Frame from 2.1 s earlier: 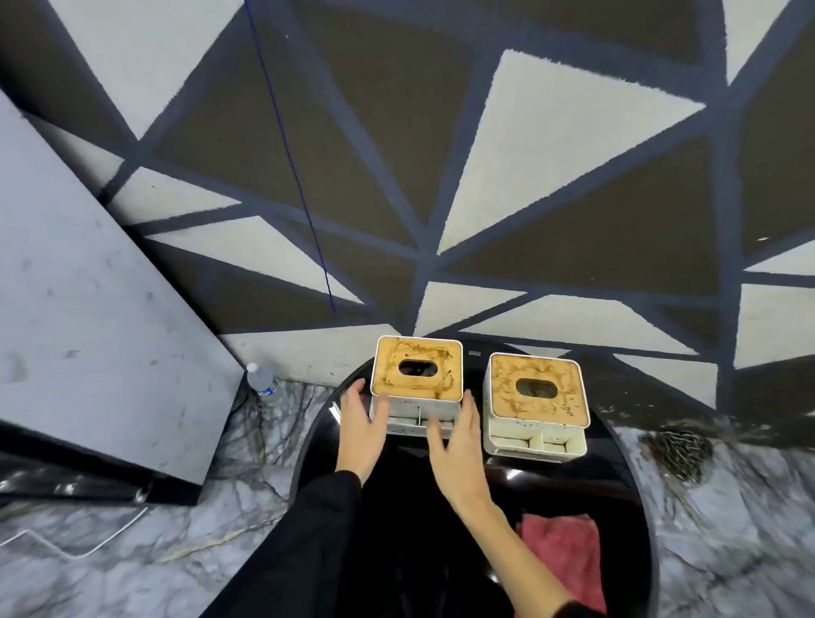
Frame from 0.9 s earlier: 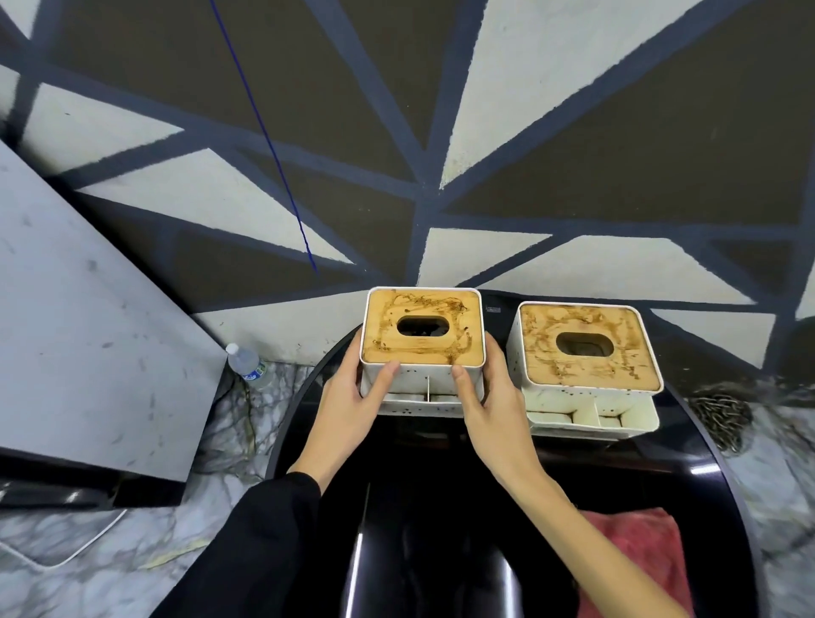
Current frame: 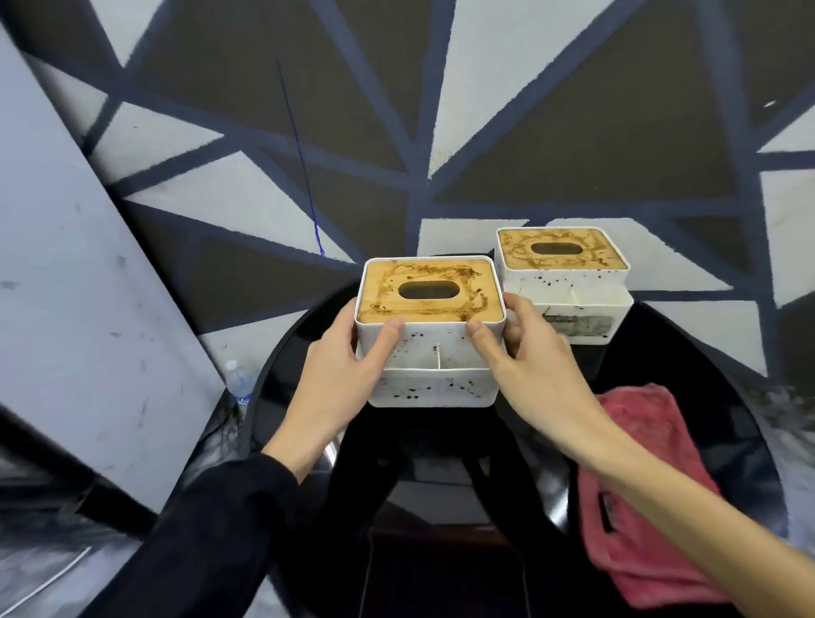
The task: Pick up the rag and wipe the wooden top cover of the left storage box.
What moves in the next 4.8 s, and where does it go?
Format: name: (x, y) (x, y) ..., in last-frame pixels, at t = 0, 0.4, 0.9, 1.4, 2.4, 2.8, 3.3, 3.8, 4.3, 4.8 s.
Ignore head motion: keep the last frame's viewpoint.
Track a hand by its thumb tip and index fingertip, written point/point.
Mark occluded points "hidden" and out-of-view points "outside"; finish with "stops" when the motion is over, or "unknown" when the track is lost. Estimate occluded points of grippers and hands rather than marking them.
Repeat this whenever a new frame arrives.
white speckled storage box with wooden lid: (430, 329) (458, 416) (463, 442) (465, 433) (463, 426) (464, 427) (455, 424) (454, 422) (461, 420) (465, 423)
red rag: (649, 478) (649, 478) (649, 478) (604, 448) (631, 426) (591, 390) (535, 390) (533, 397) (525, 372) (548, 416)
left hand: (397, 319)/(395, 298) (418, 399)/(417, 377) (424, 426)/(385, 355) (433, 425)/(399, 338) (423, 419)/(392, 350) (420, 428)/(386, 333) (423, 429)/(393, 326) (423, 434)/(399, 327) (424, 433)/(400, 329) (429, 435)/(396, 323)
right hand: (471, 324)/(473, 308) (510, 406)/(509, 376) (521, 436)/(523, 392) (605, 456)/(658, 434) (661, 398)/(636, 388) (621, 362)/(593, 349) (522, 378)/(509, 322) (525, 395)/(504, 341) (512, 354)/(498, 314) (549, 412)/(516, 358)

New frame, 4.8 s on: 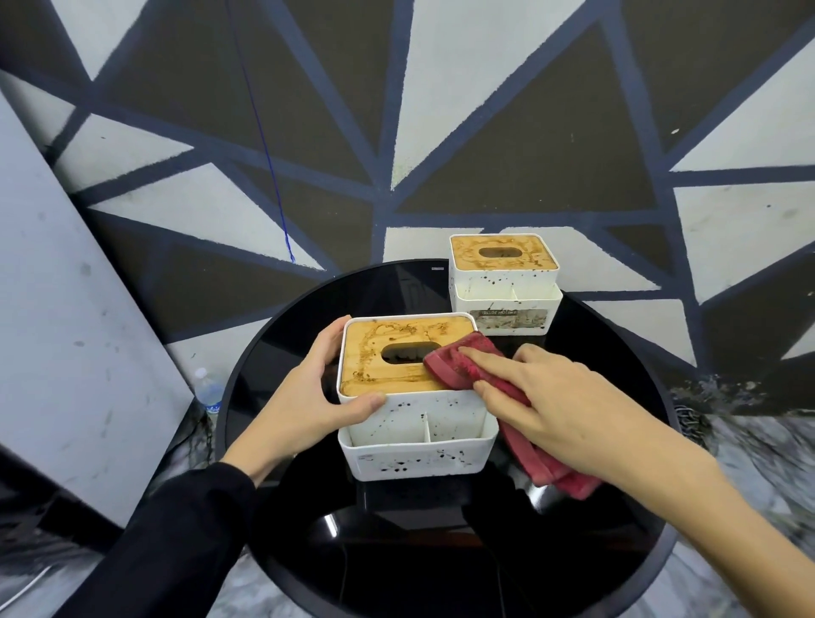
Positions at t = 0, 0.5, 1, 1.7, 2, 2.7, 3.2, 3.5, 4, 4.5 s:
white speckled storage box with wooden lid: (415, 395) (416, 394) (415, 394) (417, 394) (421, 392) (422, 393) (420, 393) (421, 393) (420, 399) (431, 402)
red rag: (490, 392) (487, 354) (494, 381) (490, 352) (488, 353) (485, 348) (495, 390) (497, 391) (493, 364) (464, 338)
left hand: (384, 405)/(358, 314) (386, 402)/(369, 322) (387, 403)/(368, 319) (386, 404)/(371, 323) (390, 403)/(371, 320) (393, 401)/(380, 325) (393, 400)/(378, 325) (392, 404)/(366, 321) (414, 453)/(337, 336) (424, 462)/(366, 410)
right hand: (478, 378)/(456, 339) (462, 336)/(446, 308) (473, 372)/(448, 336) (464, 336)/(445, 316) (467, 336)/(447, 310) (462, 331)/(449, 319) (481, 376)/(456, 344) (482, 374)/(460, 351) (475, 347)/(455, 320) (460, 330)/(450, 311)

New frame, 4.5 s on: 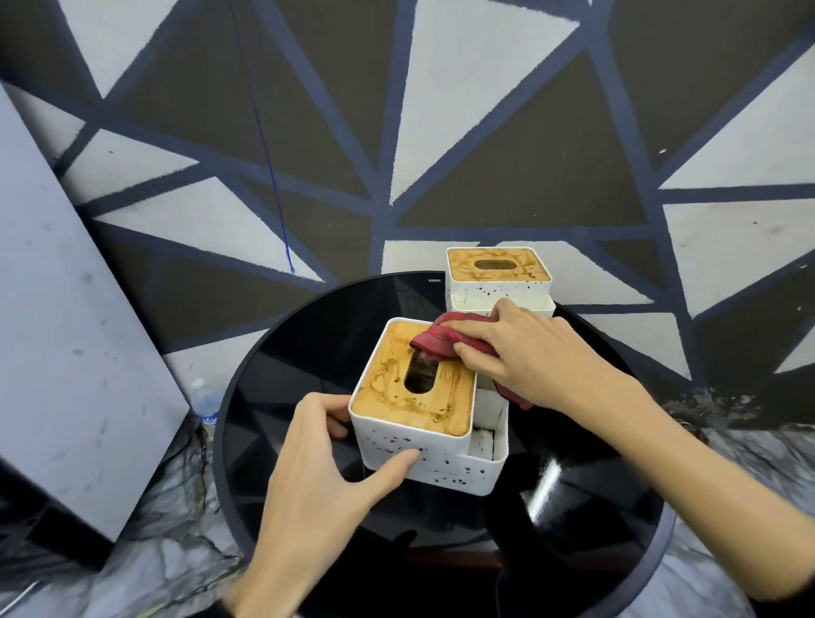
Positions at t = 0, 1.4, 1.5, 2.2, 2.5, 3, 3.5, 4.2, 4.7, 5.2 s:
white speckled storage box with wooden lid: (427, 406) (437, 411) (439, 412) (435, 411) (457, 407) (452, 406) (460, 405) (455, 403) (463, 400) (468, 406)
red rag: (458, 344) (481, 365) (489, 375) (488, 384) (485, 355) (508, 417) (493, 355) (510, 406) (493, 351) (498, 354)
left hand: (419, 465)/(363, 414) (429, 459)/(398, 325) (427, 458)/(399, 326) (420, 467)/(394, 329) (439, 473)/(402, 330) (438, 468)/(396, 330) (440, 473)/(403, 332) (438, 472)/(403, 333) (441, 474)/(401, 330) (434, 475)/(415, 328)
right hand: (455, 338)/(445, 319) (470, 353)/(455, 341) (474, 364)/(457, 340) (469, 360)/(459, 340) (472, 344)/(461, 320) (492, 403)/(482, 390) (471, 338)/(466, 338) (495, 392)/(476, 379) (478, 339)/(466, 316) (484, 346)/(468, 320)

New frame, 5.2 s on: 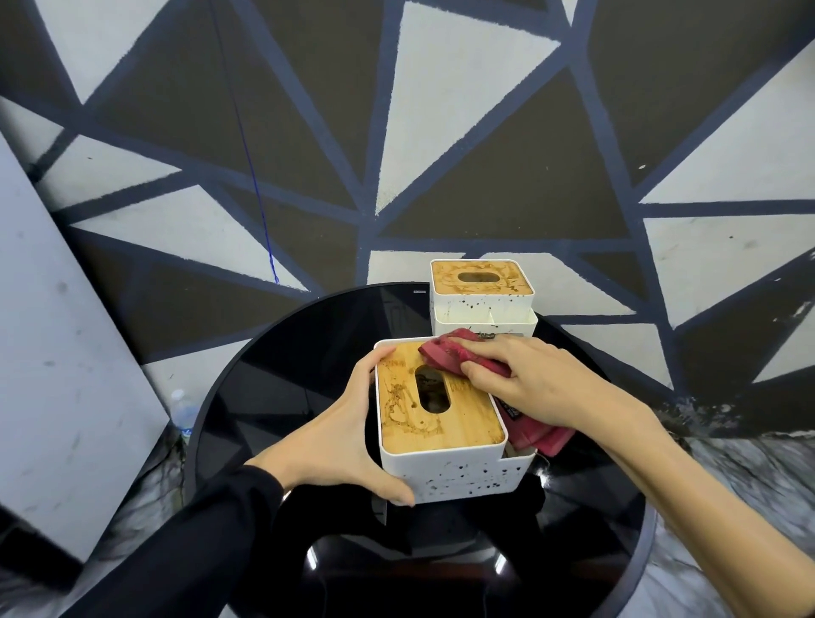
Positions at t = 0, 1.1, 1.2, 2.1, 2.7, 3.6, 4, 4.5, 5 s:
red rag: (478, 370) (476, 366) (483, 380) (478, 364) (512, 433) (494, 407) (499, 426) (503, 382) (483, 368)
left hand: (412, 494)/(395, 343) (419, 479)/(378, 330) (418, 478)/(377, 330) (419, 479)/(383, 331) (420, 481)/(383, 333) (419, 476)/(390, 334) (416, 488)/(381, 349) (431, 464)/(362, 347) (421, 485)/(370, 421)
right hand: (463, 361)/(448, 334) (462, 355)/(447, 335) (466, 366)/(450, 346) (457, 352)/(446, 348) (495, 429)/(471, 413) (479, 392)/(461, 368) (488, 417)/(468, 388) (497, 379)/(477, 351) (487, 374)/(460, 345)

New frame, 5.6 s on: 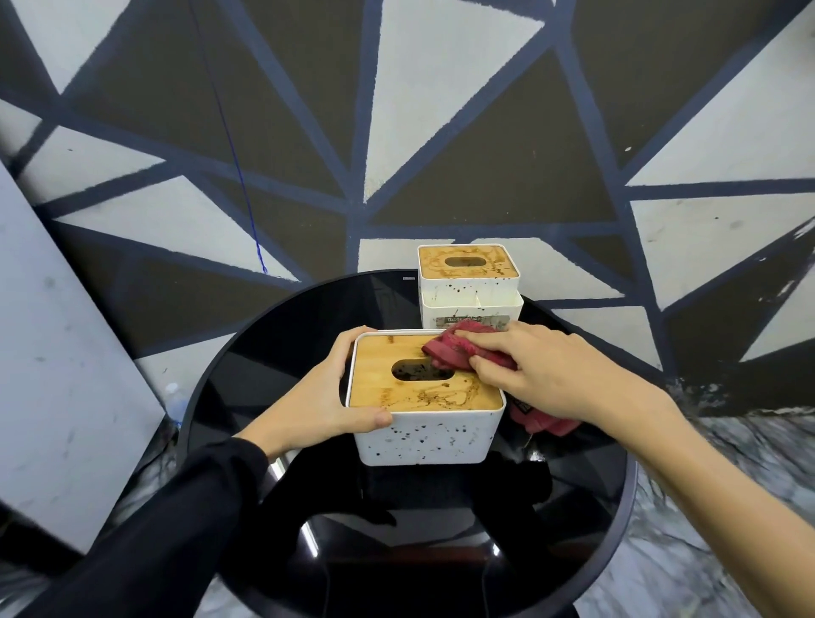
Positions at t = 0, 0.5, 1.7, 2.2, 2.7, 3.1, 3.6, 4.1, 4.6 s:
red rag: (474, 357) (503, 415) (490, 365) (514, 408) (487, 358) (506, 386) (503, 385) (506, 389) (500, 393)
right hand: (472, 356)/(452, 330) (490, 406)/(484, 408) (470, 348)/(457, 329) (497, 387)/(473, 358) (468, 340)/(455, 322) (487, 369)/(465, 349) (478, 364)/(464, 342) (484, 367)/(466, 342) (485, 369)/(473, 342)

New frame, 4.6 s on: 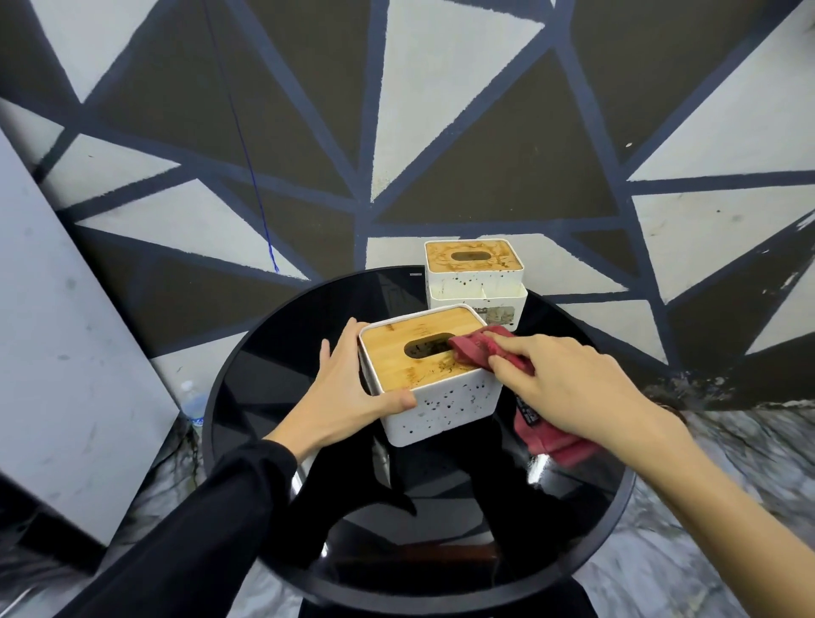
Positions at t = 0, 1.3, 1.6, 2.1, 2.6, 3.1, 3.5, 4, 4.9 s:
red rag: (507, 376) (482, 338) (486, 370) (486, 359) (483, 353) (499, 395) (488, 355) (492, 368) (487, 353)
left hand: (416, 401)/(389, 329) (436, 414)/(405, 302) (432, 410)/(404, 305) (432, 411)/(406, 306) (433, 405)/(400, 306) (437, 404)/(402, 306) (437, 395)/(393, 302) stops
right hand: (492, 353)/(480, 329) (472, 328)/(460, 314) (478, 362)/(462, 335) (476, 343)/(460, 326) (470, 336)/(467, 337) (491, 385)/(472, 379) (478, 346)/(458, 338) (496, 364)/(468, 335) (487, 346)/(464, 325)

